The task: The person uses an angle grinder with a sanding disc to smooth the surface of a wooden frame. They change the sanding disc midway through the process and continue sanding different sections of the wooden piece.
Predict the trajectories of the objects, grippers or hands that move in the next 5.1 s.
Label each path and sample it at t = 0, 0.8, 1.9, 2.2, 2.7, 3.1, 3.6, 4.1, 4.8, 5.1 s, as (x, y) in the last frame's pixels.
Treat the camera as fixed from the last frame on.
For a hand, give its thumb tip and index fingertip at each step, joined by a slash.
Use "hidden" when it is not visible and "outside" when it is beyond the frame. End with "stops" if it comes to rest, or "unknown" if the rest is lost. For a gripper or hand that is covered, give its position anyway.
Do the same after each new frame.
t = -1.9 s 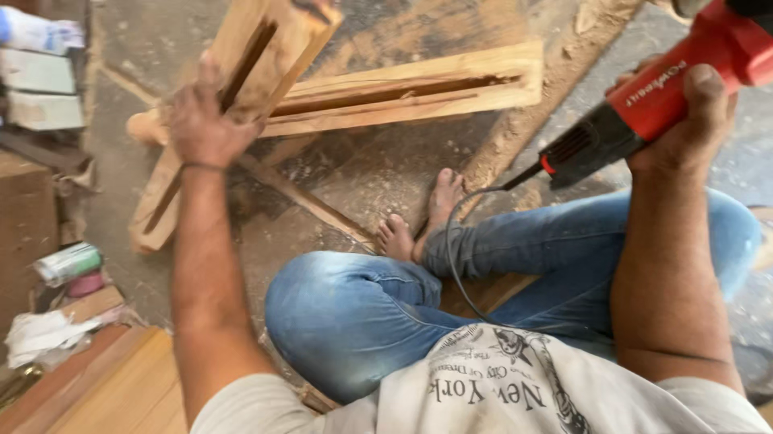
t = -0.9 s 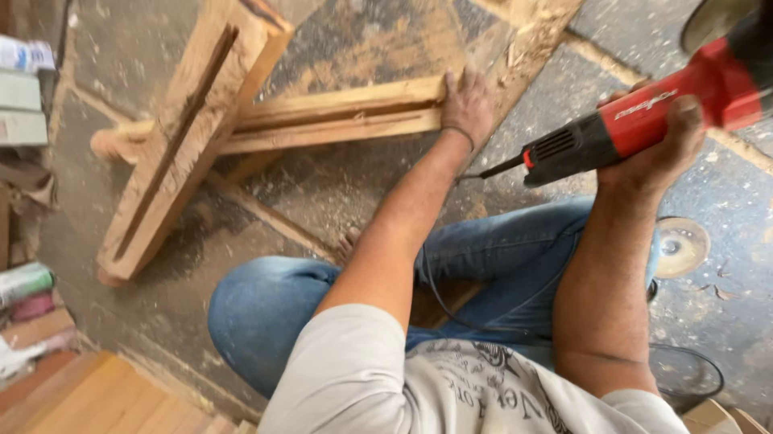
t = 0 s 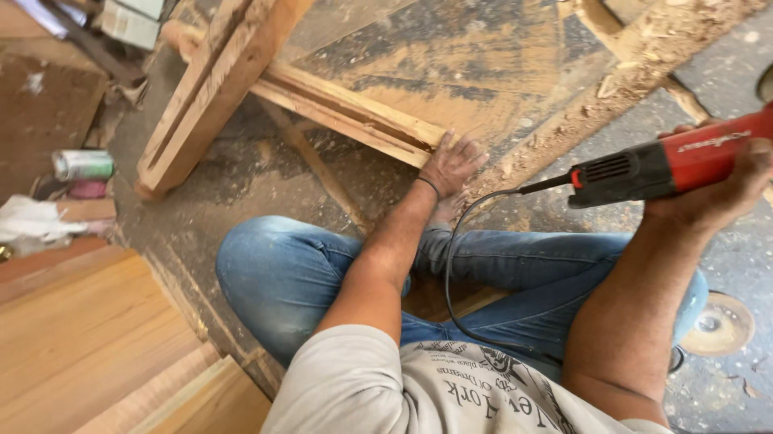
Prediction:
red and black angle grinder: (707, 154) (680, 146) (670, 161) (696, 180) (767, 173) (632, 177) (556, 100) (531, 64) (537, 58) (534, 67)
grooved wooden leg with dark grain: (215, 78) (192, 69) (315, 120) stops
pale grooved wooden leg: (314, 100) (369, 96) stops
left hand: (473, 175)/(486, 155) (262, 25)/outside (377, 150)/(381, 85) (524, 290)/(575, 162) (592, 316)/(617, 190) (564, 296)/(562, 204) (589, 159)/(563, 149) (588, 117)/(543, 119) (592, 116)/(549, 122) (591, 116)/(550, 121)
right hand: (747, 151)/(743, 119) (710, 150)/(686, 130) (684, 162)/(662, 120) (751, 209)/(707, 107) outside/(744, 102) (648, 164)/(608, 134) (547, 93)/(540, 85) (522, 65)/(520, 64) stops

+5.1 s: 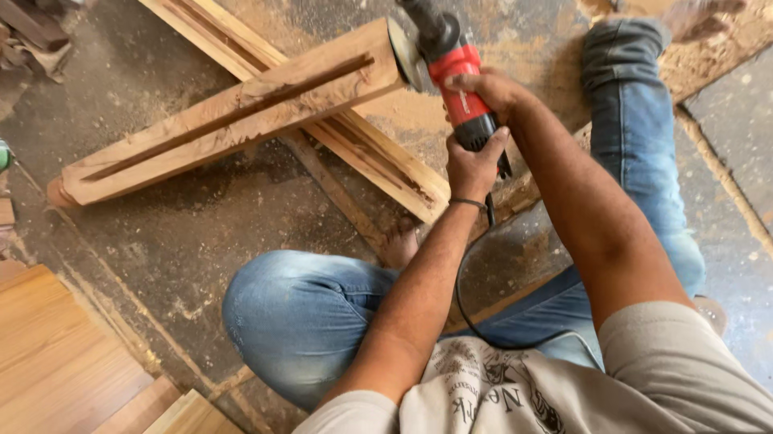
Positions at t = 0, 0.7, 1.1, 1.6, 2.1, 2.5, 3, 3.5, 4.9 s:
red and black angle grinder: (459, 84) (461, 75) (495, 99) (508, 117) (480, 92) (488, 105) (471, 98) (478, 87) (482, 110)
grooved wooden leg with dark grain: (236, 118) (236, 118) (236, 118) (236, 118) (250, 104) (234, 126) (242, 119) (267, 87) (282, 87)
left hand: (504, 133)/(472, 135) (506, 134)/(476, 136) (521, 168)/(490, 157) (528, 201)/(499, 161) (326, 130)/(287, 48) (333, 116)/(288, 47) (326, 135)/(288, 67) (332, 115)/(293, 51) (331, 112)/(300, 44)
right hand: (450, 85)/(450, 85) (451, 85)/(449, 80) (479, 113)/(480, 106) (487, 115)/(514, 104) (465, 106)/(495, 90) (468, 101)/(494, 79) (459, 118)/(486, 99) (459, 118)/(487, 107) (466, 127)/(497, 112)

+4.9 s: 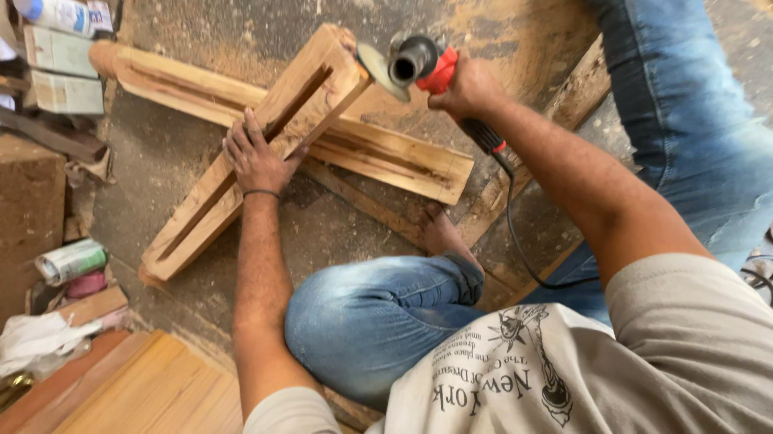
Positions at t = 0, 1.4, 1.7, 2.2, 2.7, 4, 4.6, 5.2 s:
red and black angle grinder: (444, 78) (431, 75) (412, 35) (423, 43) (420, 56) (439, 70) (434, 57) (440, 86)
right hand: (436, 104)/(461, 72) (416, 83)/(444, 43) (405, 64)/(426, 36) (416, 72)/(441, 39) (410, 79)/(433, 42) (427, 87)/(448, 42) (431, 91)/(448, 47) (431, 103)/(449, 60)

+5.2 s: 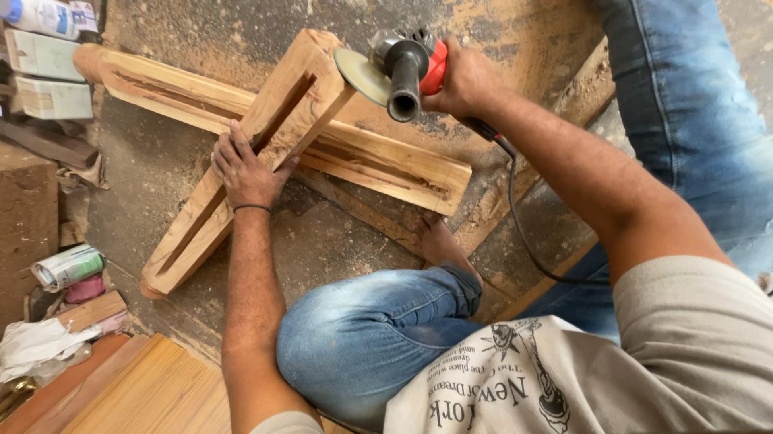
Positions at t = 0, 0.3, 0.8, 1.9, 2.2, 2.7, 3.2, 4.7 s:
red and black angle grinder: (435, 75) (419, 38) (423, 58) (598, 38) (539, 57) (440, 60) (453, 74) (443, 70)
grooved wooden leg with dark grain: (249, 163) (250, 150) (248, 162) (320, 163) (304, 206) (284, 197) (292, 192) (291, 186)
left hand: (297, 157)/(230, 118) (297, 157)/(231, 117) (290, 158)/(225, 119) (362, 181)/(311, 158) (337, 204)/(283, 164) (330, 193)/(267, 158) (329, 189)/(271, 147) (328, 182)/(270, 139)
right hand: (426, 94)/(444, 46) (419, 70)/(434, 14) (414, 75)/(425, 17) (566, 57)/(607, 17) (518, 84)/(550, 34) (437, 90)/(456, 41) (445, 101)/(468, 52) (434, 95)/(454, 52)

